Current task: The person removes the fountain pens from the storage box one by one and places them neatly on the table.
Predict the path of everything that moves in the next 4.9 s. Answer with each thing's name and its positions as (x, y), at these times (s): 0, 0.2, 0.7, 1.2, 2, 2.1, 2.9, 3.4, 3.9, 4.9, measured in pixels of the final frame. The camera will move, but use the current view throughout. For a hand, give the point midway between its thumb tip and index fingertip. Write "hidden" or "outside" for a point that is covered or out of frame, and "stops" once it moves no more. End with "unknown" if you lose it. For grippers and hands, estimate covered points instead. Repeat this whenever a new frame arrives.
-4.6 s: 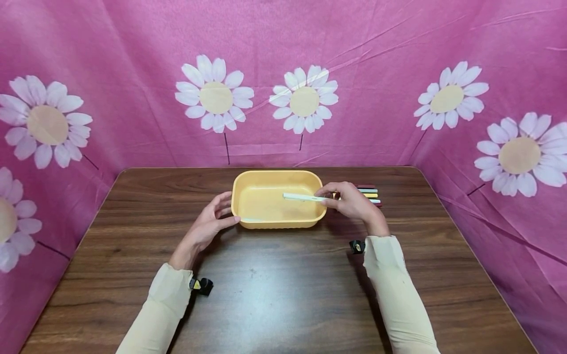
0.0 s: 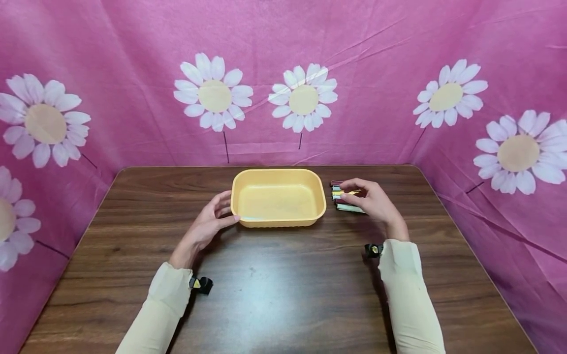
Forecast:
pale blue fountain pen: (254, 218) (254, 218) (254, 218) (254, 218) (254, 218) (254, 218) (268, 217) (270, 209) (278, 201) (305, 194)
right hand: (347, 193) (340, 191) (319, 193) (301, 200) (279, 216) (278, 217) (282, 218) (284, 212) (295, 204) (322, 197)

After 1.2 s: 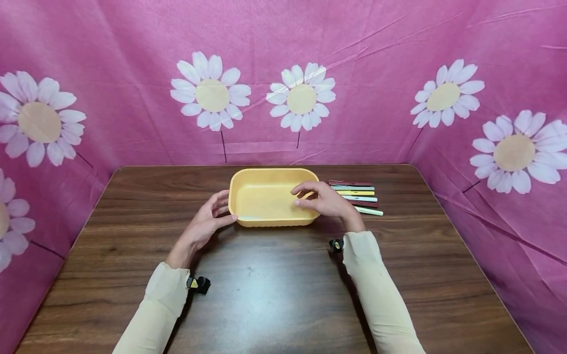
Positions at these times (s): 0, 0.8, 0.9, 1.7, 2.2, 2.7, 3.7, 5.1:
pale blue fountain pen: (252, 218) (252, 218) (252, 218) (266, 216) (268, 209) (276, 201) (303, 194) (345, 201)
right hand: (299, 200) (277, 215) (276, 216) (280, 218) (282, 212) (293, 204) (320, 196) (362, 206)

